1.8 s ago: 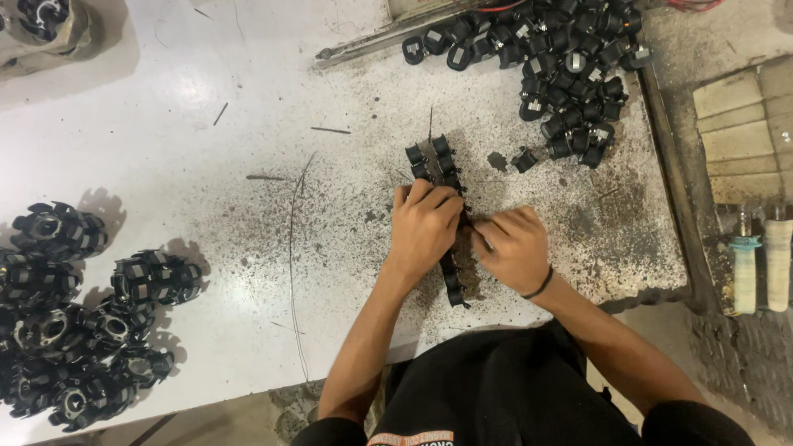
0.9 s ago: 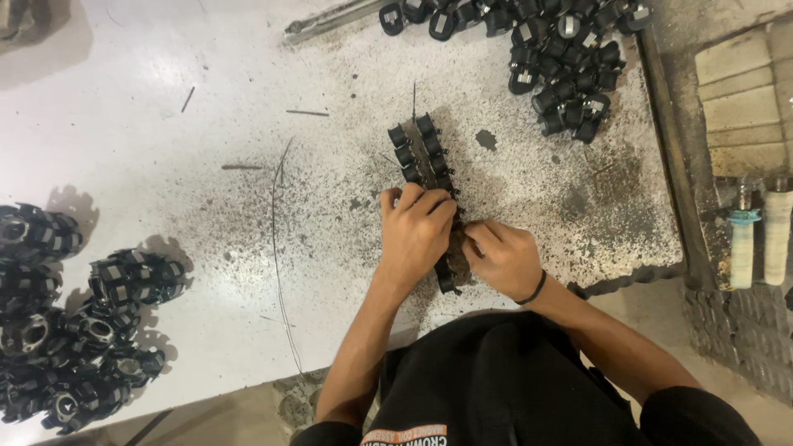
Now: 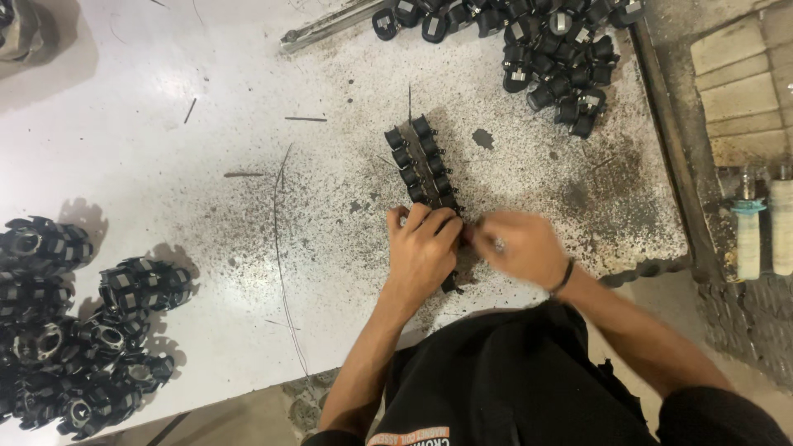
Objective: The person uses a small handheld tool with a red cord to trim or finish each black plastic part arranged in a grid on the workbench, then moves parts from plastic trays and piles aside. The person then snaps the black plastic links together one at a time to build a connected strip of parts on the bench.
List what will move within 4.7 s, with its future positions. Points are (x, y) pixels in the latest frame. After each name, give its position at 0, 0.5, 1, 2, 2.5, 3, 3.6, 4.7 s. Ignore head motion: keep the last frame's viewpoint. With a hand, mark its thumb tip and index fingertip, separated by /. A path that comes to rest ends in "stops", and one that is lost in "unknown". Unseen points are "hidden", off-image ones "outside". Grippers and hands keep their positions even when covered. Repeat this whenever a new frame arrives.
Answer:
black plastic link: hidden (506, 229) (470, 256) stops
black plastic link: hidden hidden (571, 111) (485, 272) (480, 272) stops
black plastic link: (582, 126) (582, 126) (582, 126) (582, 126) (554, 159) (444, 109) hidden hidden
left hand: (452, 231)/(457, 223) (464, 252)/(464, 241) (456, 253)/(463, 239) (466, 272)/(472, 260) (473, 286)/(478, 273) (416, 125)/(421, 107) (445, 110)/(457, 98) (454, 137)/(468, 112)
right hand: (480, 218)/(486, 213) (502, 236)/(506, 223) (535, 136)/(573, 119) (490, 266)/(502, 272) (544, 165)/(556, 142) (457, 109)/(465, 105) (474, 147)/(474, 143) (471, 152)/(484, 157)

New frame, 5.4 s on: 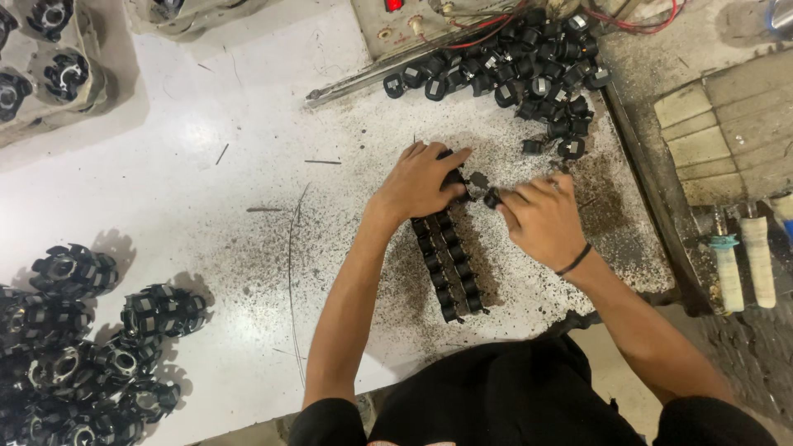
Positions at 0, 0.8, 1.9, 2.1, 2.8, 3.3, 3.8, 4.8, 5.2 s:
black plastic link: (493, 198) hidden hidden hidden hidden (469, 215) stops
black plastic link: hidden (470, 214) (474, 232) stops
black plastic link: (533, 147) (533, 147) (565, 157) (511, 248) (481, 248) stops
black plastic link: hidden hidden hidden hidden (561, 144) (523, 261) (495, 268) stops
left hand: (460, 189)/(469, 151) (461, 201)/(467, 158) (473, 227)/(472, 155) (475, 240)/(473, 157) (477, 238)/(469, 187) (481, 256)/(481, 249) (475, 254)/(477, 247) (488, 288)/(493, 285) (464, 261)/(463, 254)
right hand: (499, 209)/(499, 202) (479, 208)/(487, 213) (566, 173)/(562, 170) (514, 248)/(517, 248) (546, 150)/(562, 144) (516, 278)/(523, 273) (532, 178)/(531, 171) (550, 268)/(559, 248) (541, 276)/(547, 259)

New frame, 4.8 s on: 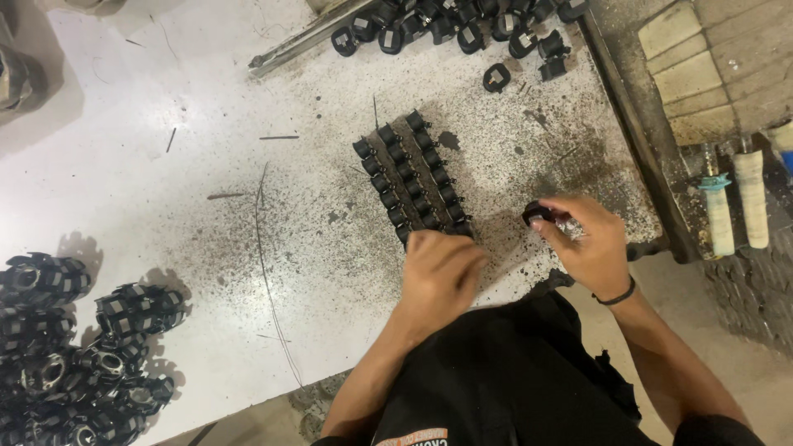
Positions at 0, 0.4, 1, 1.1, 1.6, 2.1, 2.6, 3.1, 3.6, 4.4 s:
black plastic link: (462, 230) (462, 230) (513, 216) (592, 179) (544, 192) (503, 216) (465, 229) hidden hidden (465, 230)
black plastic link: (537, 214) (530, 222) (533, 223) (533, 223) (533, 223) (533, 223) (533, 223) (503, 234) (478, 245) (473, 246)
left hand: (464, 253)/(468, 249) (437, 227)/(435, 220) (437, 238)/(436, 226) (446, 241)/(444, 221) (522, 216)/(520, 170) (486, 222)/(486, 192) (457, 220)/(456, 212) (469, 244)/(471, 229) (464, 242)/(467, 232) (411, 239)/(413, 236)
right hand: (531, 224)/(539, 202) (523, 234)/(527, 215) (512, 223)/(525, 204) (573, 191)/(599, 174) (542, 208)/(560, 177) (512, 231)/(514, 220) (475, 241)/(477, 232) (515, 248)/(514, 231) (487, 263)/(490, 247) (506, 91)/(504, 78)

